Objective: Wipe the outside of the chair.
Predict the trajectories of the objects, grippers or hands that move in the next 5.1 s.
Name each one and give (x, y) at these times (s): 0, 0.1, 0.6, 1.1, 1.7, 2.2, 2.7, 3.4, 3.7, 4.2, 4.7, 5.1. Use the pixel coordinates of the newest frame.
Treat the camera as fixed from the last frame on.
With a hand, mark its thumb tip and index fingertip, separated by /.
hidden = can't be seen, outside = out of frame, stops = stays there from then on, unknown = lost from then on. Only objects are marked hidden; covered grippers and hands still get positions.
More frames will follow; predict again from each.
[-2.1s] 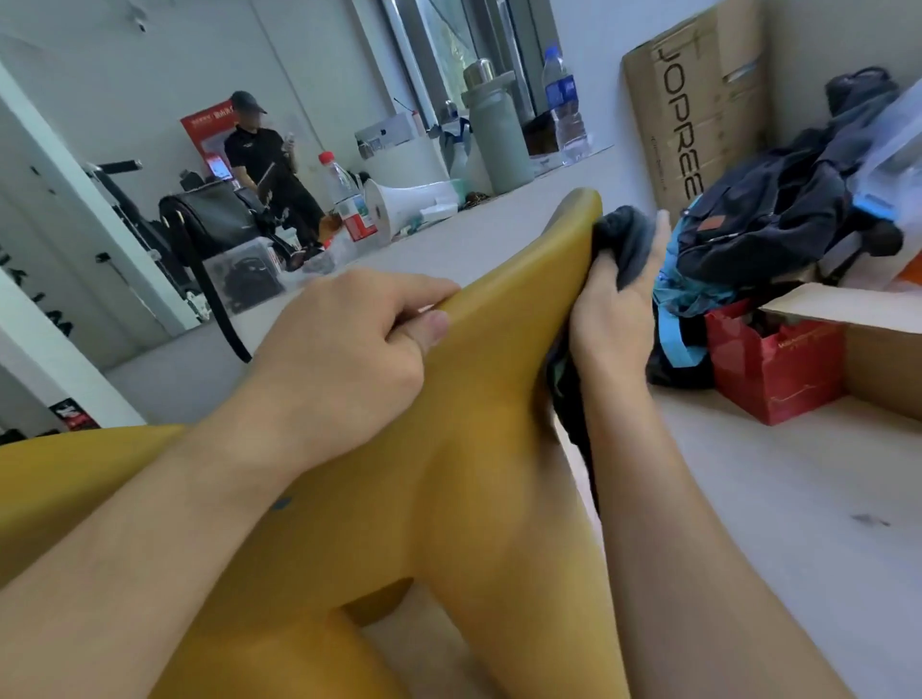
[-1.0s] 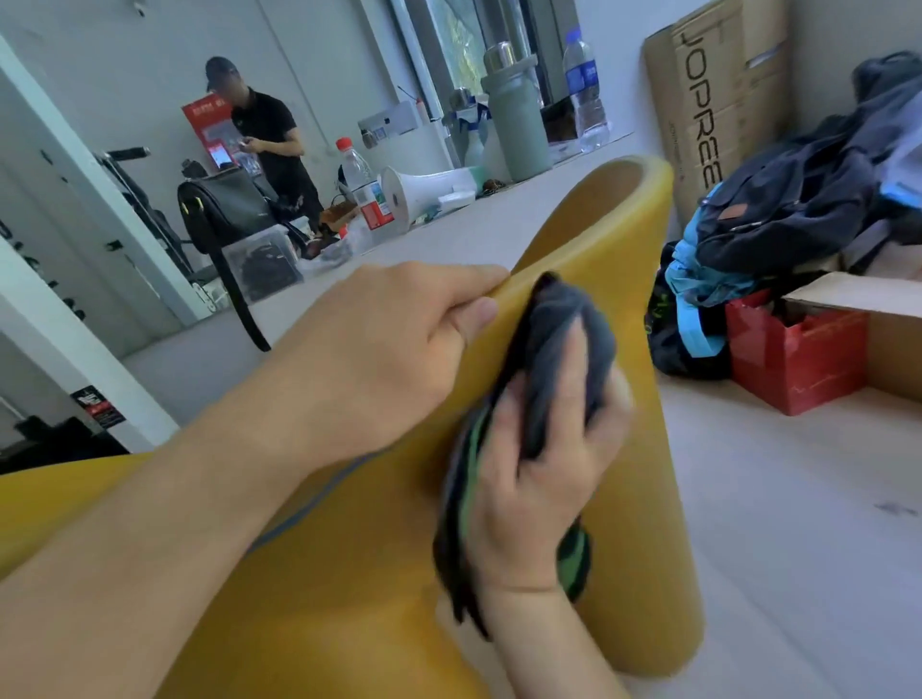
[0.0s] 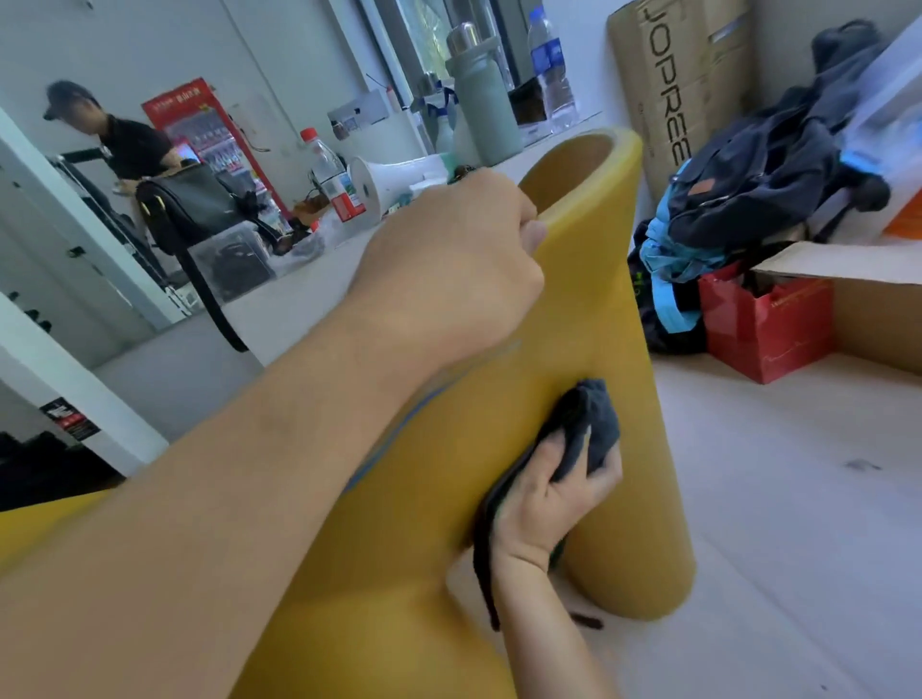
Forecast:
yellow plastic chair: (439, 461) (438, 463) (457, 451) (444, 468) (378, 510) (414, 483) (442, 461) (377, 460) (306, 516) (326, 535) (331, 532) (409, 511)
dark grey and green cloth: (562, 440) (554, 432) (566, 394) (547, 380) (522, 348) (536, 340) (585, 351) (458, 530) (402, 432) (425, 447) (464, 470) (560, 395)
left hand: (531, 226)/(506, 273) (548, 208)/(520, 248) (524, 219)/(574, 219) (532, 238)/(546, 234) (478, 246)/(485, 281) (504, 267)/(537, 263) (497, 237)/(541, 227) (425, 268)/(452, 343) (400, 251)/(401, 349) (393, 319)/(385, 386) (344, 375)/(314, 444) (537, 254)/(503, 325)
right hand: (557, 418)/(579, 387) (577, 404)/(584, 395) (564, 356)/(580, 329) (593, 336)/(593, 321) (527, 311)/(564, 254) (533, 332)/(562, 260) (580, 306)/(608, 273) (461, 491)/(447, 450) (407, 392)/(374, 336) (419, 422)/(424, 355) (449, 412)/(464, 347) (537, 360)/(588, 291)

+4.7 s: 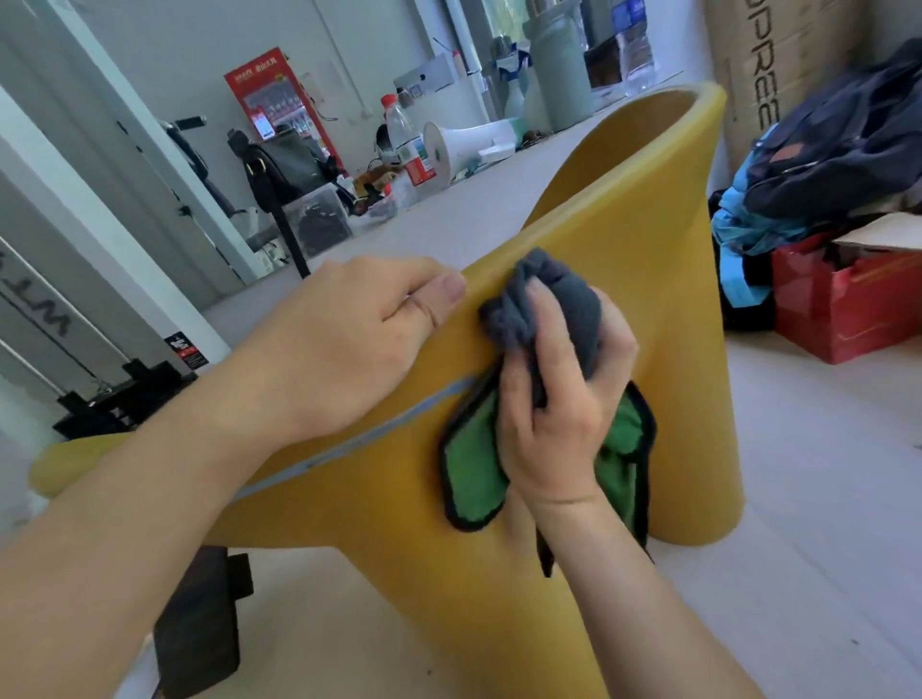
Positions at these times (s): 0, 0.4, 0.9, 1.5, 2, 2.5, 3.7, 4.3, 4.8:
yellow plastic chair: (432, 411) (492, 401) (482, 380) (480, 385) (512, 377) (566, 379) (566, 379) (646, 341) (493, 385)
dark grey and green cloth: (540, 368) (623, 314) (613, 306) (583, 380) (631, 345) (800, 502) (797, 412) (573, 324) (591, 359)
left hand: (469, 272)/(436, 330) (617, 190)/(582, 250) (593, 198)/(651, 194) (565, 222)/(602, 208) (587, 206)/(636, 186) (816, 449)/(806, 356) (798, 408)/(735, 290) (545, 226)/(545, 273) (532, 248)/(576, 225)
right hand: (531, 323)/(548, 269) (607, 284)/(655, 229) (587, 276)/(623, 212) (566, 358)/(581, 285) (631, 300)/(651, 231) (671, 418)/(688, 383) (746, 330)/(693, 342) (524, 287)/(536, 228) (564, 330)/(576, 291)

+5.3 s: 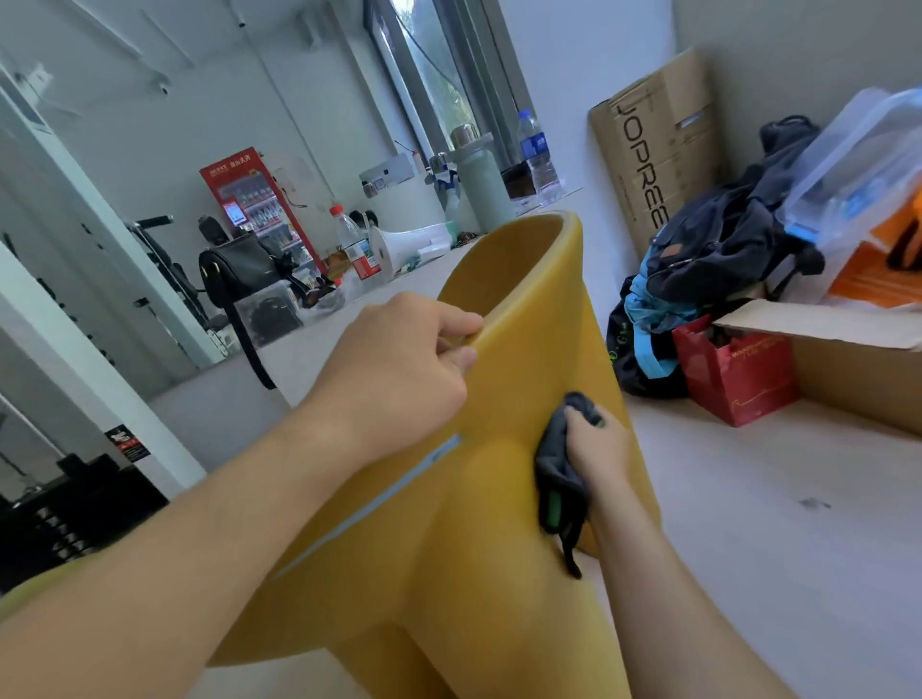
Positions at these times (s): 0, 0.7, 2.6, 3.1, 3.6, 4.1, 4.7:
yellow plastic chair: (447, 468) (436, 478) (296, 433) (346, 566) (378, 568) (345, 575) (384, 591)
dark grey and green cloth: (562, 468) (555, 442) (366, 551) (431, 547) (513, 600) (479, 597) (593, 486)
left hand: (470, 350)/(493, 313) (518, 320)/(516, 349) (370, 424)/(356, 440) (376, 433)/(416, 428) (442, 406)/(444, 431) (386, 467)/(445, 412) (451, 446)/(433, 494)
right hand: (567, 407)/(562, 417) (569, 361)/(566, 370) (371, 510)/(397, 447) (459, 514)/(486, 465) (517, 569)/(551, 531) (508, 554)/(548, 521) (612, 427)/(644, 398)

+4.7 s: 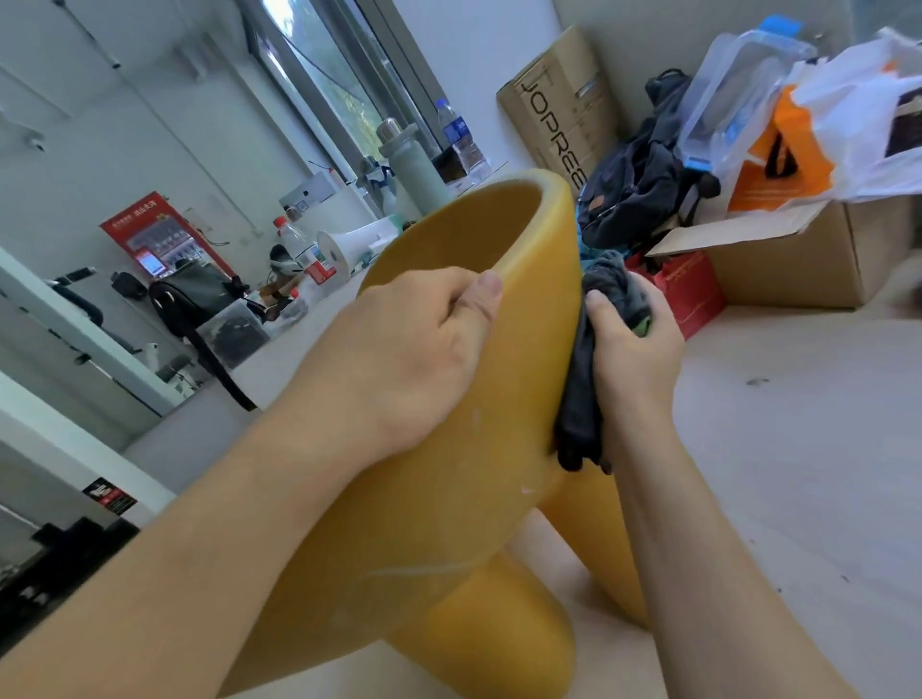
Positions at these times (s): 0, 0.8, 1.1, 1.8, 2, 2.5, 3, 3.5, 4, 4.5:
yellow plastic chair: (454, 447) (458, 444) (495, 450) (526, 406) (540, 391) (572, 407) (499, 455) (609, 404) (603, 372) (567, 341)
dark grey and green cloth: (591, 346) (566, 360) (580, 464) (639, 336) (619, 428) (610, 442) (604, 252) (674, 410) (626, 502) (642, 451)
left hand: (505, 254)/(484, 335) (514, 272)/(536, 259) (521, 262)/(523, 227) (603, 178)/(620, 197) (608, 171)/(650, 170) (603, 326)/(587, 191) (586, 246)/(624, 191) (693, 199)/(668, 119) (687, 148)/(745, 107) (743, 249)/(701, 146)
right hand: (596, 291)/(613, 267) (585, 342)/(613, 298) (598, 443)/(629, 421) (655, 315)/(685, 279) (646, 377)/(660, 356) (641, 406)/(629, 396) (618, 230)/(661, 163) (701, 351)/(710, 327) (660, 444)/(657, 416) (670, 409)/(649, 411)

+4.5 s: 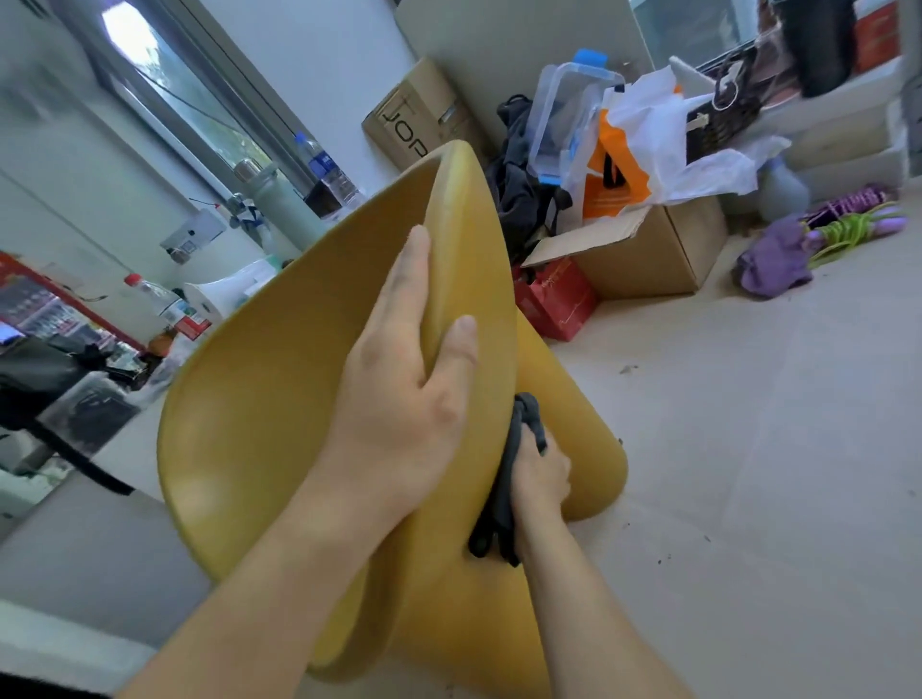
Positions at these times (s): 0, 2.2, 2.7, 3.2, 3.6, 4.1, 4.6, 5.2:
yellow plastic chair: (324, 418) (373, 399) (388, 386) (387, 385) (402, 395) (394, 400) (404, 397) (382, 412)
dark grey and green cloth: (507, 468) (498, 511) (528, 481) (561, 448) (633, 341) (586, 420) (501, 533) (499, 584)
left hand: (473, 304)/(425, 210) (482, 352)/(494, 307) (495, 495)/(504, 434) (495, 490)/(500, 441) (539, 467)/(543, 408) (506, 500)/(516, 468) (433, 514)/(448, 495) (402, 601)/(390, 559)
right hand: (523, 425)/(512, 427) (501, 485)/(527, 457) (538, 447)/(553, 419) (494, 432)/(565, 392) (592, 315)/(639, 304) (562, 379)/(620, 352) (491, 518)/(536, 487) (489, 497)/(491, 475)

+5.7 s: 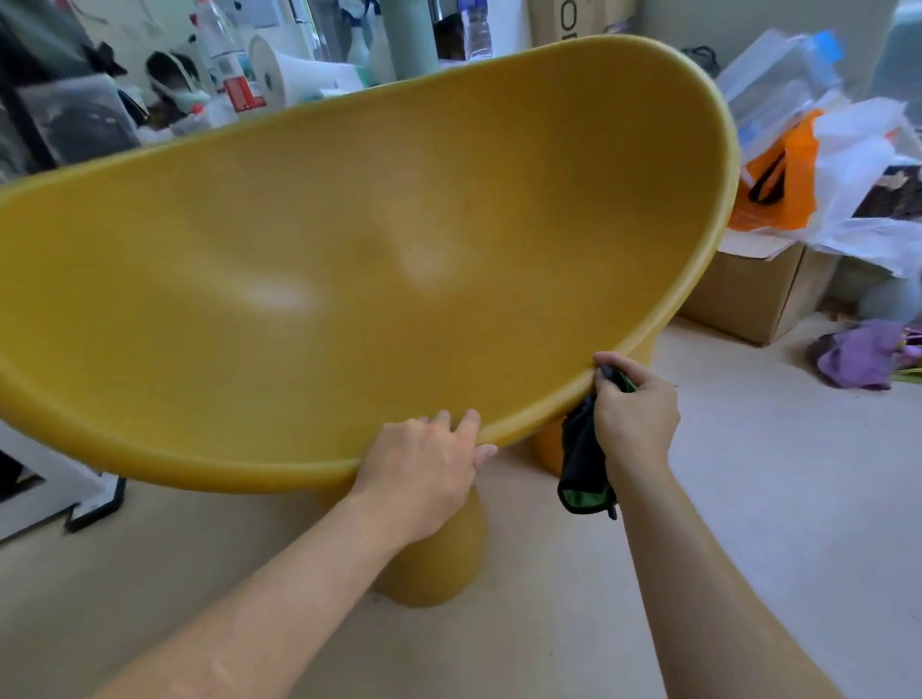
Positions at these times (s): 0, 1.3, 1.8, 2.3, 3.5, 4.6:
yellow plastic chair: (382, 295) (354, 266) stops
dark grey and green cloth: (588, 454) (437, 450) (396, 455) hidden hidden outside
left hand: (494, 435)/(478, 400) (394, 425)/(407, 396) (428, 409)/(433, 388) unknown
right hand: (604, 370)/(592, 353) (496, 367)/(443, 355) (576, 308)/(541, 324) unknown

